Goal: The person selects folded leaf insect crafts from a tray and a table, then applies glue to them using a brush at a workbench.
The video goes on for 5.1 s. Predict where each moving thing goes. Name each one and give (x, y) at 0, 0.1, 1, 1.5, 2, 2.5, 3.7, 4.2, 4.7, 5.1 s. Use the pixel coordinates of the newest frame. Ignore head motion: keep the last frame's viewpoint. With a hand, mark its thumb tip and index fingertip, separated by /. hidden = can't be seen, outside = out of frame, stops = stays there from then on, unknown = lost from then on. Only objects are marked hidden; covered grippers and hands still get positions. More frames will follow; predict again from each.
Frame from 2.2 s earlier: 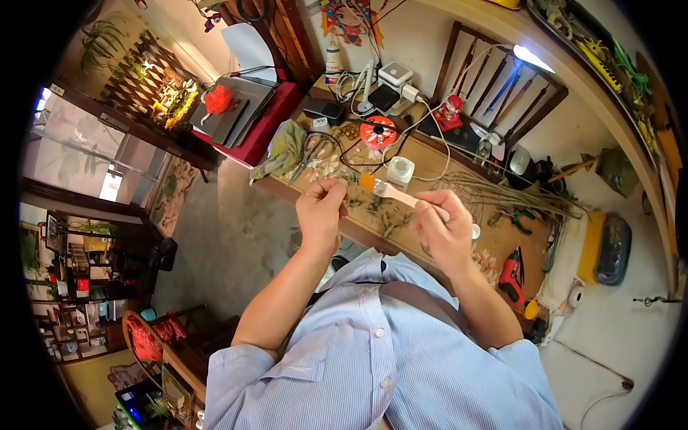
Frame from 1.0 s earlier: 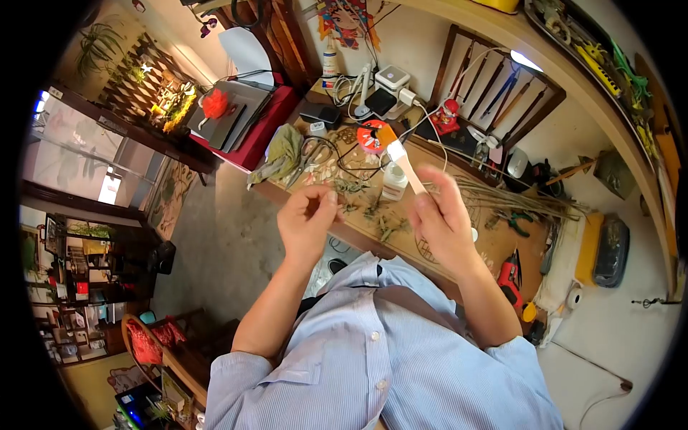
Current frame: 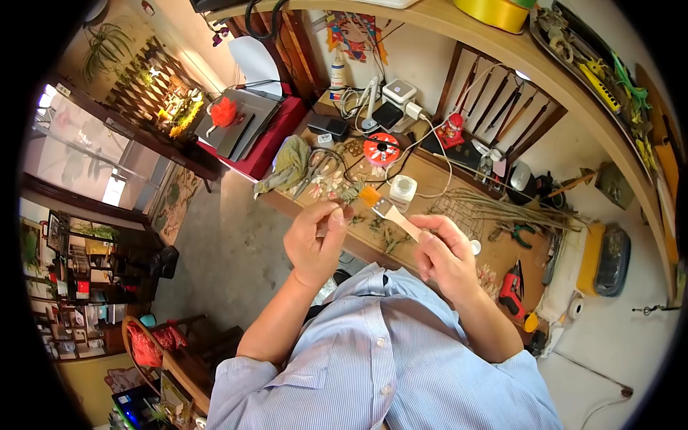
wooden-handled brush with orange bristles: (397, 217) (405, 222) (388, 185) (372, 224) (405, 178) (441, 179) (405, 178) (409, 177) (417, 176) (428, 181)
green folded leaf insect craft: (348, 195) (347, 193) (360, 193) (356, 204) (341, 200) (323, 197) (323, 199) (325, 199) (327, 202) (331, 201)
left hand: (337, 214)/(335, 207) (333, 212)/(331, 205) (340, 207)/(341, 196) (355, 227)/(352, 195) (332, 215)/(328, 196) (324, 214)/(307, 189) (324, 221)/(303, 194) (324, 223)/(303, 197) (327, 222)/(308, 196) (331, 222)/(313, 195)
right hand: (427, 234)/(413, 222) (428, 235)/(414, 224) (385, 200)/(392, 192) (373, 219)/(381, 209) (411, 206)/(420, 190) (432, 184)/(435, 178) (405, 179)/(409, 177) (405, 180)/(410, 174) (419, 171)/(423, 171) (435, 182)/(439, 177)

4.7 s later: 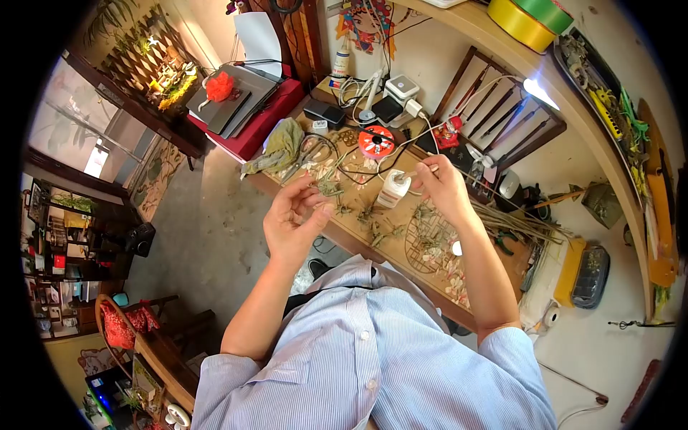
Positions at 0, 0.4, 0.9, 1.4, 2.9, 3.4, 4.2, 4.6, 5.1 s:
wooden-handled brush with orange bristles: (417, 172) (426, 179) (434, 177) (418, 202) (408, 207) (404, 198) (419, 197) (395, 209) (400, 210)
green folded leaf insect craft: (328, 188) (332, 188) (338, 187) (344, 186) (345, 185) (350, 188) (351, 185) (345, 184) (341, 182)
right hand: (421, 168)/(423, 168) (434, 181)/(437, 175) (445, 179)/(445, 176) (445, 215)/(449, 207) (436, 210)/(435, 211) (448, 186)/(434, 193) (457, 196)/(445, 195) (421, 220)/(419, 212) (422, 219)/(421, 210)

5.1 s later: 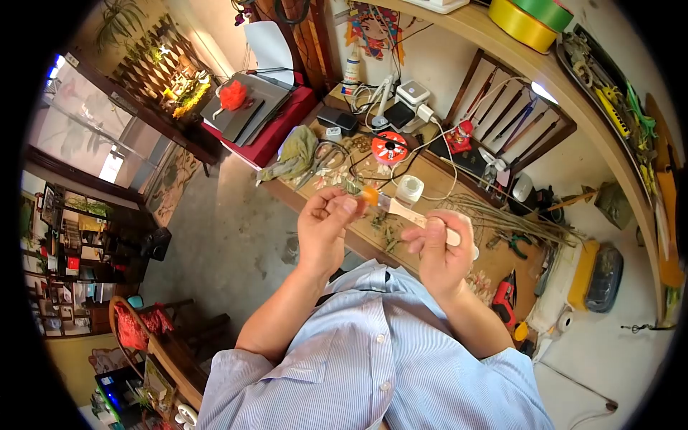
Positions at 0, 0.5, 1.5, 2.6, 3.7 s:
wooden-handled brush with orange bristles: (410, 215) (422, 200) (429, 211) (398, 218) (425, 181)
green folded leaf insect craft: (353, 188) (353, 191) (344, 195) (353, 210) (300, 219)
left hand: (346, 201)/(342, 192) (343, 203)/(341, 192) (318, 205)/(337, 186) (338, 216)/(349, 191) (277, 226)/(305, 205)
right hand: (432, 224)/(431, 215) (461, 193)/(447, 197) (475, 207)/(460, 208) (416, 234)/(421, 221) (434, 175)/(437, 170)

